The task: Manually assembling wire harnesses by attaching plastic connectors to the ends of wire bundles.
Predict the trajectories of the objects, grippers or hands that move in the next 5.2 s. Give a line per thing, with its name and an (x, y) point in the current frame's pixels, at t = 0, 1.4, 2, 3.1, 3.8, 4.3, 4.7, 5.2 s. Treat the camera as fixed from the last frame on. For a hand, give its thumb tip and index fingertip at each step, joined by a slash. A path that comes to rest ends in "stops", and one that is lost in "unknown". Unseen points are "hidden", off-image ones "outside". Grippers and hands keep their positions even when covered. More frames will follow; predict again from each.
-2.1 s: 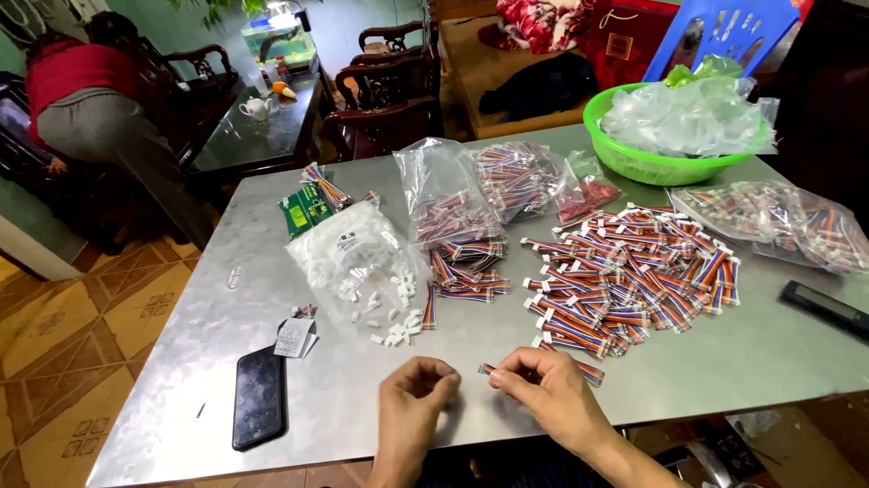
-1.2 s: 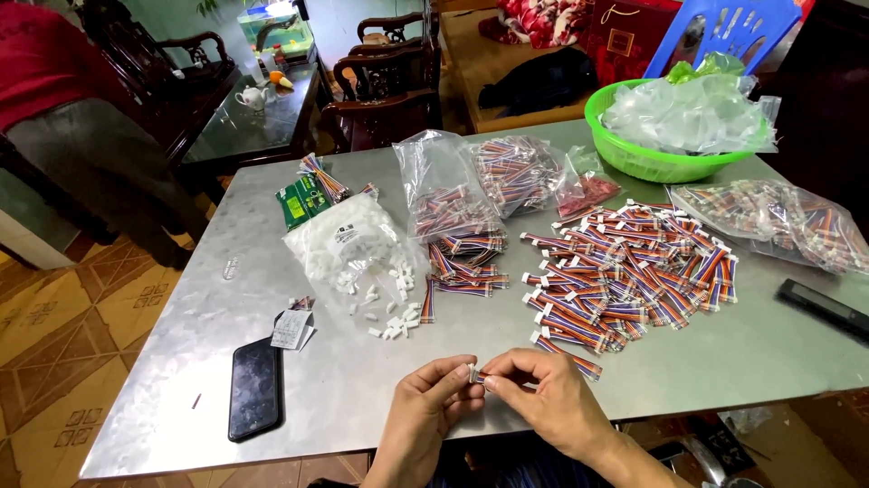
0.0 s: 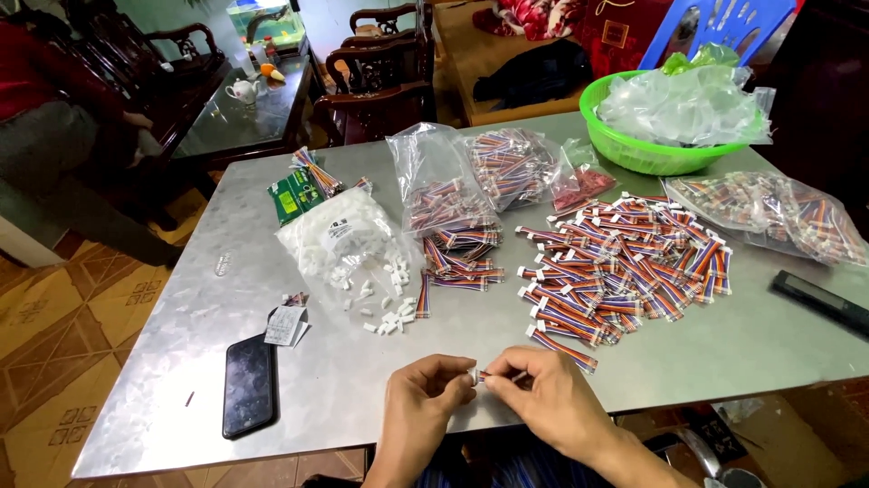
multicolored wire bundle: (494, 377) (479, 378) (477, 374) (545, 330) (546, 330) hidden hidden hidden
multicolored wire bundle: (424, 294) (424, 294) (424, 294) (424, 294) (416, 282) (484, 342) (496, 373) (498, 414)
small white plastic connector: (474, 374) (476, 372) hidden (528, 322) (527, 322) hidden hidden hidden
left hand: (470, 378)/(477, 368) (473, 369)/(476, 386) (466, 363)/(469, 380) (423, 325)/(427, 327) (386, 288)/(404, 268) (481, 370)/(451, 332) (494, 402)/(471, 360) (483, 377)/(483, 381)
right hand: (487, 381)/(484, 388) (477, 381)/(483, 396) (474, 379)/(480, 394) (531, 339)/(532, 318) (532, 334)/(532, 317) (476, 365)/(476, 372) (486, 361)/(496, 370) (484, 392)/(498, 405)

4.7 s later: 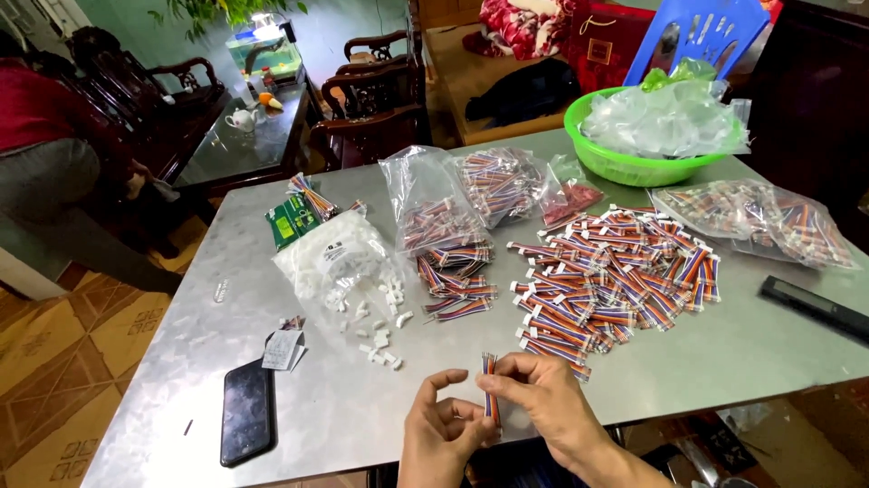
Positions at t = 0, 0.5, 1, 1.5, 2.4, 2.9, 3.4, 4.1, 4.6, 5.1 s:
multicolored wire bundle: (490, 390) (493, 432) (472, 395) (484, 383) (482, 390) stops
small white plastic connector: (394, 362) (394, 362) (394, 362) (416, 369) (461, 384) (465, 390) (468, 397) stops
left hand: (490, 420)/(466, 378) (477, 395)/(478, 399) (465, 387)/(463, 399) (398, 366)/(394, 366) (458, 381)/(463, 373) (463, 385)/(469, 379) (466, 399)/(472, 387) (467, 396)/(471, 388) (466, 389)/(474, 384) (472, 392)/(480, 390)
right hand: (480, 379)/(490, 388) (479, 410)/(493, 423) (470, 401)/(467, 411) (483, 386)/(484, 397) (480, 390)/(473, 398) (480, 392)/(479, 405) (486, 400)/(488, 417) (479, 401)/(479, 413) stops

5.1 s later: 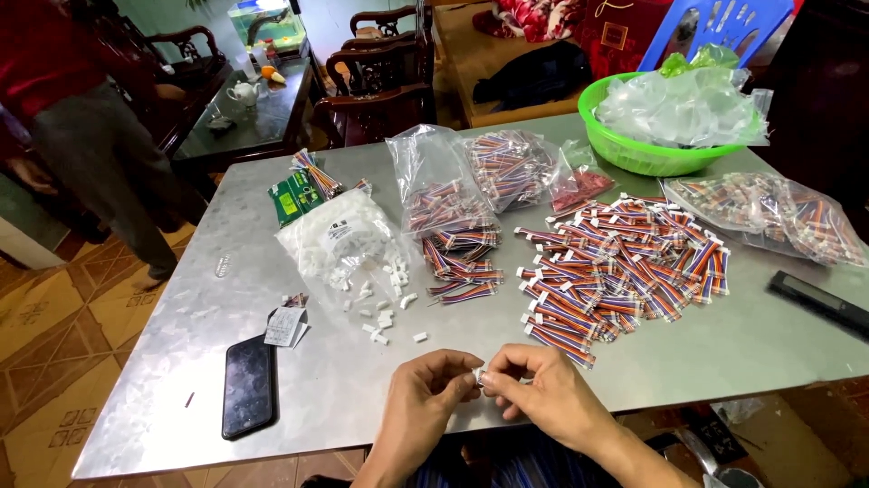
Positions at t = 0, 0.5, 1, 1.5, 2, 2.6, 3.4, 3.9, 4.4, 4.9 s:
multicolored wire bundle: (492, 378) (489, 379) (493, 377) (480, 376) (483, 373) (540, 300) hidden hidden hidden hidden
multicolored wire bundle: hidden hidden hidden hidden hidden hidden (464, 324) (477, 358) (482, 400) (494, 408)
small white plastic connector: (479, 375) (477, 375) (472, 368) hidden hidden (523, 297) hidden hidden hidden hidden
left hand: (477, 374)/(484, 372) (471, 377)/(482, 373) (465, 370)/(474, 365) (472, 371)/(475, 384) (470, 362)/(471, 381) (448, 354)/(441, 334) (475, 364)/(464, 352) (485, 388)/(478, 406) (475, 378)/(474, 378) (480, 376)/(472, 381)
right hand: (482, 378)/(486, 391) (481, 382)/(480, 393) (480, 380)/(484, 386) (478, 379)/(483, 396) (479, 382)/(477, 393) (524, 302)/(530, 285) (460, 329)/(466, 324) (469, 367)/(476, 380) (469, 388)/(479, 401) (478, 389)/(496, 406)

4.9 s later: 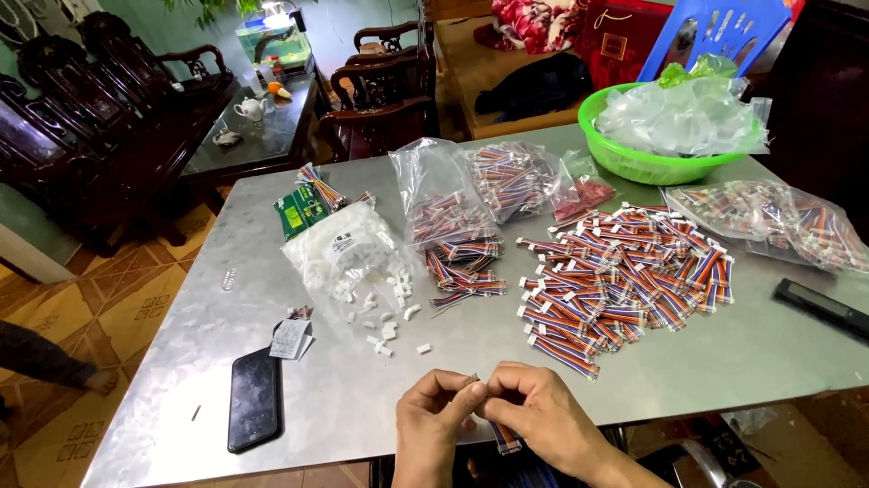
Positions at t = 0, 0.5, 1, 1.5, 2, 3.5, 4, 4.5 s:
multicolored wire bundle: (497, 420) (499, 423) (483, 388) (494, 375) (494, 377) (495, 387) stops
small white plastic connector: (424, 348) (424, 348) (424, 348) (424, 350) (472, 373) (475, 384) stops
left hand: (482, 388)/(474, 393) (483, 382)/(474, 388) (472, 373)/(470, 383) (428, 354)/(426, 349) (473, 377)/(472, 375) (472, 386)/(481, 375) stops
right hand: (480, 401)/(498, 419) (479, 403)/(493, 419) (477, 389)/(473, 403) (489, 378)/(493, 391) (485, 377)/(481, 388) (491, 387)/(493, 402) (487, 385)/(489, 398) (485, 393)/(488, 405)

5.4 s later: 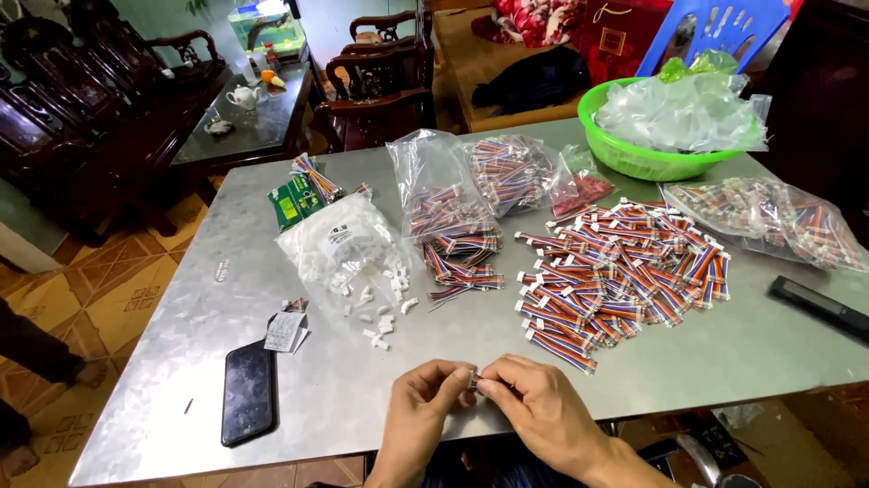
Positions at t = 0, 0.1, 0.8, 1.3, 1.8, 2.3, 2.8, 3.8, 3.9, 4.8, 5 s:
multicolored wire bundle: (485, 381) (481, 382) (481, 385) (485, 378) (483, 381) (537, 280) hidden hidden hidden hidden hidden
multicolored wire bundle: hidden hidden hidden hidden hidden hidden (477, 311) (485, 369) (487, 376) (495, 421) (501, 428)
small white plastic connector: (474, 378) (474, 379) (476, 381) (477, 376) (479, 372) (522, 274) hidden hidden hidden hidden hidden
left hand: (470, 372)/(477, 375) (472, 371)/(477, 387) (472, 371)/(474, 386) (470, 366)/(473, 384) (473, 361)/(471, 382) (474, 362)/(480, 359) (467, 347)/(470, 339) (485, 400)/(486, 412) (488, 402)/(488, 420) (484, 386)/(484, 389) (487, 388)/(483, 392)
right hand: (478, 383)/(479, 398) (478, 384)/(485, 403) (476, 384)/(481, 396) (477, 385)/(485, 399) (478, 380)/(483, 396) (509, 283)/(509, 265) (476, 323)/(480, 323) (474, 372)/(486, 384) (475, 372)/(494, 384) (472, 401)/(495, 414) (473, 409)/(496, 418)

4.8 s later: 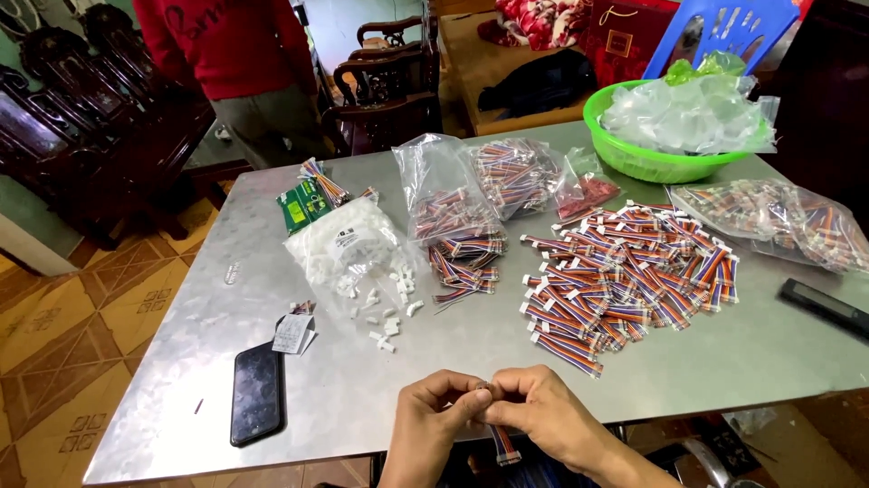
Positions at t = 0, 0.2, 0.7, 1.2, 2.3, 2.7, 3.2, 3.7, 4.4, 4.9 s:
multicolored wire bundle: (498, 428) (504, 435) (486, 390) (474, 387) (497, 376) stops
left hand: (488, 393)/(488, 395) (490, 394)/(487, 399) (479, 382)/(472, 392) (466, 381)/(458, 396) (447, 374)/(447, 364) (467, 372)/(473, 362) stops
right hand: (475, 408)/(498, 421) (476, 416)/(499, 425) (486, 395)/(493, 411) (469, 392)/(476, 406) (489, 377)/(489, 388) (489, 383)/(482, 390) stops

